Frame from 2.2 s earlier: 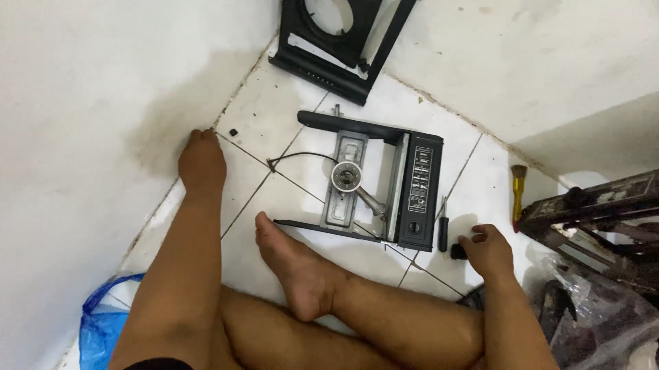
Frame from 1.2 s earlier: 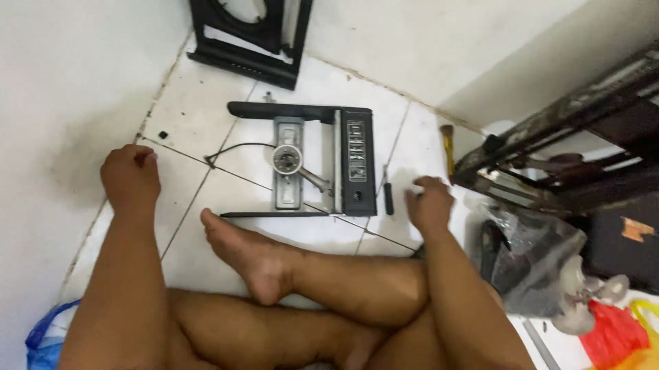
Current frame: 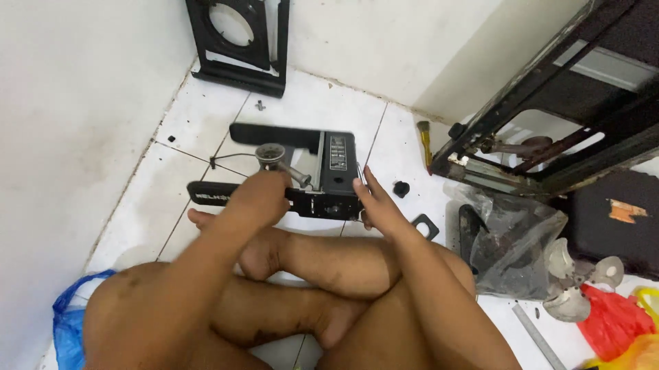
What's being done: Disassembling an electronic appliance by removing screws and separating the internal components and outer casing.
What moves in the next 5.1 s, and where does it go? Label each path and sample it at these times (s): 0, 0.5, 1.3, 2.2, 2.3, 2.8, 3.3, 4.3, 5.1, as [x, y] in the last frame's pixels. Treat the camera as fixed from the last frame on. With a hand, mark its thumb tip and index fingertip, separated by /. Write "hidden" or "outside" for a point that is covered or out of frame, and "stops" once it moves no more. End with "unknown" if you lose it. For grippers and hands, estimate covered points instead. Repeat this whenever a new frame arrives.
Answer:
black portable gas stove body: [291, 177] [283, 211] [282, 178] [283, 179] [283, 177] [281, 176] [281, 175] [281, 174] [277, 166]
black-handled screwdriver: [371, 195] [368, 212] [364, 198] [362, 199] [362, 199] [373, 198] [364, 200] [366, 199] [374, 197]
left hand: [284, 200]/[287, 187] [270, 206]/[272, 204] [281, 135]/[291, 130] [278, 136]/[286, 132] [276, 136]/[285, 133] [274, 135]/[283, 132] [279, 133]/[286, 126] [284, 131]/[291, 124] [335, 188]/[342, 185]
right hand: [357, 179]/[366, 172] [346, 248]/[349, 197] [332, 213]/[349, 172] [334, 219]/[352, 176] [336, 220]/[354, 176] [348, 214]/[369, 170] [334, 213]/[356, 173] [340, 214]/[353, 167] [354, 216]/[361, 160]

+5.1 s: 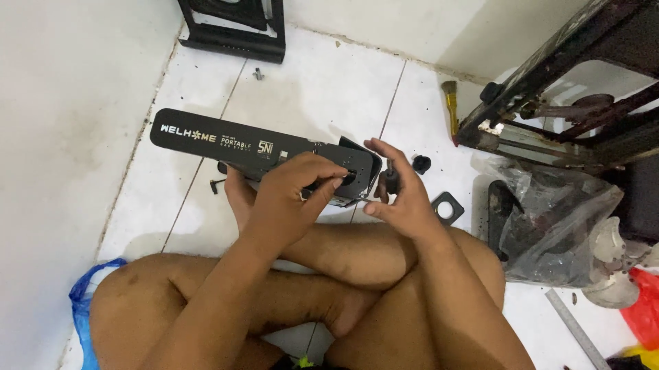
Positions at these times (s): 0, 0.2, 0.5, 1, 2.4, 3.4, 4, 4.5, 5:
black portable gas stove body: [272, 154] [273, 158] [273, 158] [273, 158] [261, 146] stops
black-handled screwdriver: [390, 179] [427, 174] [412, 262] [388, 284] [393, 202] [389, 202] [387, 204] [388, 206] [388, 215]
left hand: [341, 180]/[349, 176] [343, 189]/[347, 183] [375, 233]/[376, 233] [362, 243]/[370, 251] [357, 135]/[360, 139] [355, 131]/[354, 137] [351, 130]/[361, 136] [356, 127]/[362, 133] [355, 126]/[361, 130]
right hand: [363, 211]/[374, 140] [405, 178]/[409, 149] [373, 244]/[373, 234] [366, 252]/[364, 254] [367, 190]/[371, 192] [365, 187]/[368, 186] [361, 184]/[366, 186] [366, 183]/[370, 183] [374, 180]/[370, 181]

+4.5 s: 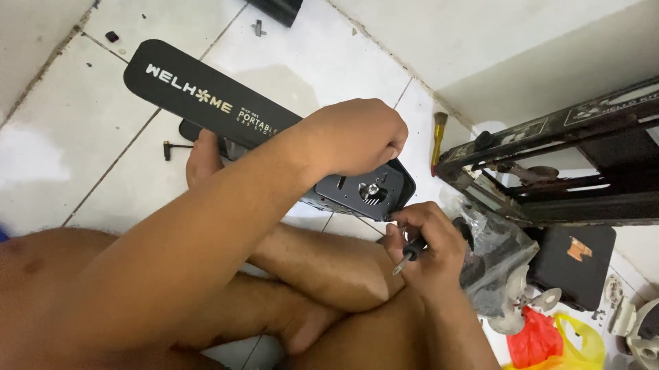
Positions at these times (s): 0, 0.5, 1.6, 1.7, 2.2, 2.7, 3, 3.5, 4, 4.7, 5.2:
black-handled screwdriver: [412, 250] [409, 260] [414, 262] [414, 262] [420, 259] [414, 258] [417, 257] [410, 267] [414, 254] [418, 254] [422, 238]
left hand: [392, 149]/[391, 155] [392, 147]/[391, 152] [396, 139]/[385, 156] [395, 138]/[383, 157] [397, 137]/[384, 159] [398, 148]/[392, 162] [397, 148]/[393, 157] [397, 148]/[392, 162] [408, 153]/[418, 140] [364, 260]/[368, 250] [363, 219]/[367, 201]
right hand: [390, 217]/[395, 218] [400, 216]/[396, 216] [395, 217]/[400, 215] [396, 216]/[399, 215] [399, 219]/[400, 216] [395, 220]/[392, 217] [397, 219]/[396, 217] [401, 219]/[396, 221] [390, 222]/[394, 215] [390, 231]/[388, 227] [392, 233]/[391, 230]

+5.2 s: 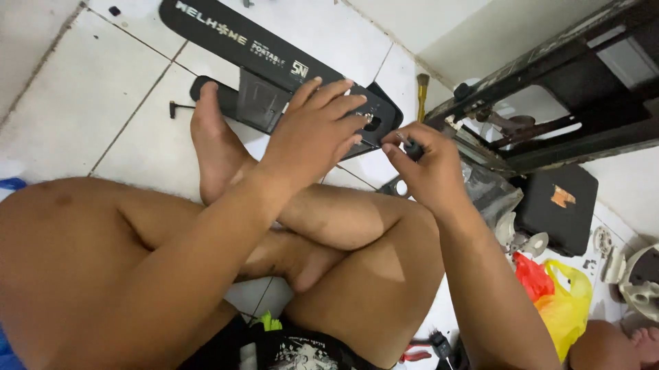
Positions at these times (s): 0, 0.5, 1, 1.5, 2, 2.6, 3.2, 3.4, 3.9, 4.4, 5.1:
black-handled screwdriver: [412, 149] [420, 144] [422, 152] [412, 165] [436, 147] [429, 157] [428, 156] [429, 160] [422, 152] [425, 153] [422, 144]
tiny metal screw: [382, 145] [385, 140] [390, 137] [390, 130] [396, 134] hidden hidden hidden hidden hidden hidden
left hand: [361, 130]/[363, 119] [365, 128]/[365, 119] [369, 126]/[370, 109] [372, 127]/[370, 105] [369, 139]/[371, 115] [378, 145]/[391, 128] [378, 145]/[390, 129] [379, 146]/[390, 129] [377, 145]/[391, 129] [392, 145]/[389, 127] [377, 146]/[389, 133]
right hand: [386, 149]/[385, 146] [392, 140]/[392, 136] [394, 138]/[392, 136] [391, 146]/[392, 131] [453, 164]/[448, 142] [436, 173]/[433, 154] [436, 174]/[431, 154] [438, 177]/[435, 157] [431, 160]/[432, 152] [430, 166]/[433, 153] [427, 158]/[422, 139]

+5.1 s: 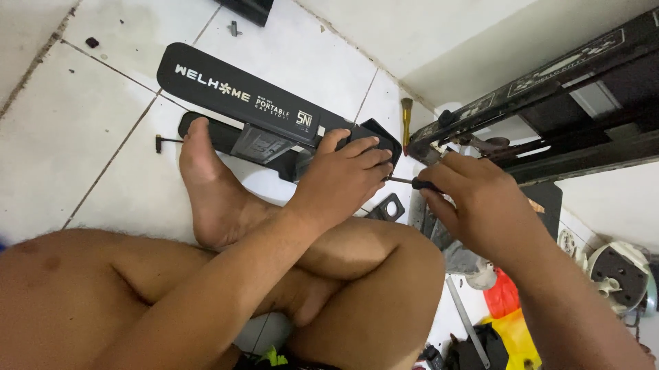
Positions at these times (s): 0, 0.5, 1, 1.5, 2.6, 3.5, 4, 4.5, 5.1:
black portable gas stove body: [286, 120] [289, 121] [288, 122] [289, 121] [290, 121] [290, 122] [286, 121] [289, 117] [295, 132]
black-handled screwdriver: [423, 184] [425, 176] [424, 177] [424, 173] [419, 173] [418, 174] [415, 177] [423, 169] [424, 201]
left hand: [376, 182]/[386, 168] [378, 184]/[387, 172] [381, 183]/[387, 168] [381, 183]/[388, 168] [382, 183]/[388, 168] [383, 184]/[388, 168] [380, 183]/[386, 168] [392, 187]/[390, 174] [385, 190]/[386, 184]
right hand: [428, 197]/[423, 180] [429, 187]/[430, 161] [426, 185]/[432, 170] [432, 180]/[429, 157] [422, 179]/[434, 162] [419, 172]/[438, 166] [417, 179]/[434, 173] [427, 150]/[434, 170] [415, 206]/[422, 199]

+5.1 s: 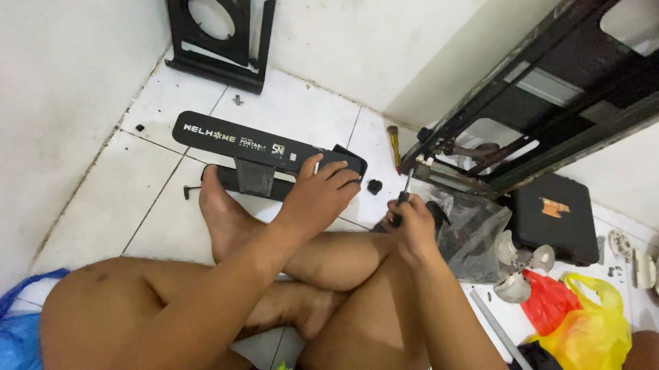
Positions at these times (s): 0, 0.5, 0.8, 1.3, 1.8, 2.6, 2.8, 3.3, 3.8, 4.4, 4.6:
black portable gas stove body: [271, 157] [267, 158] [275, 152] [272, 155] [296, 148] [317, 136] [321, 131] [315, 143] [306, 150] stops
black-handled screwdriver: [403, 199] [354, 183] [345, 188] [341, 190] [357, 178] [406, 142] [410, 144] [412, 154] [381, 166] [376, 158] [373, 162]
left hand: [354, 191]/[354, 187] [345, 196]/[344, 192] [341, 200]/[352, 179] [334, 196]/[350, 149] [329, 154]/[328, 94] [268, 113]/[246, 80] [271, 116]/[250, 80] [259, 156]/[243, 105] [302, 209]/[303, 103] [351, 188]/[353, 106] [350, 185]/[360, 115]
right hand: [394, 206]/[400, 198] [343, 186]/[343, 186] [337, 191]/[334, 193] [332, 195]/[329, 192] [346, 181]/[340, 174] [394, 141]/[388, 117] [393, 147]/[393, 116] [381, 165]/[395, 120] [342, 190]/[359, 126] [334, 191]/[349, 120] [334, 190]/[352, 125]

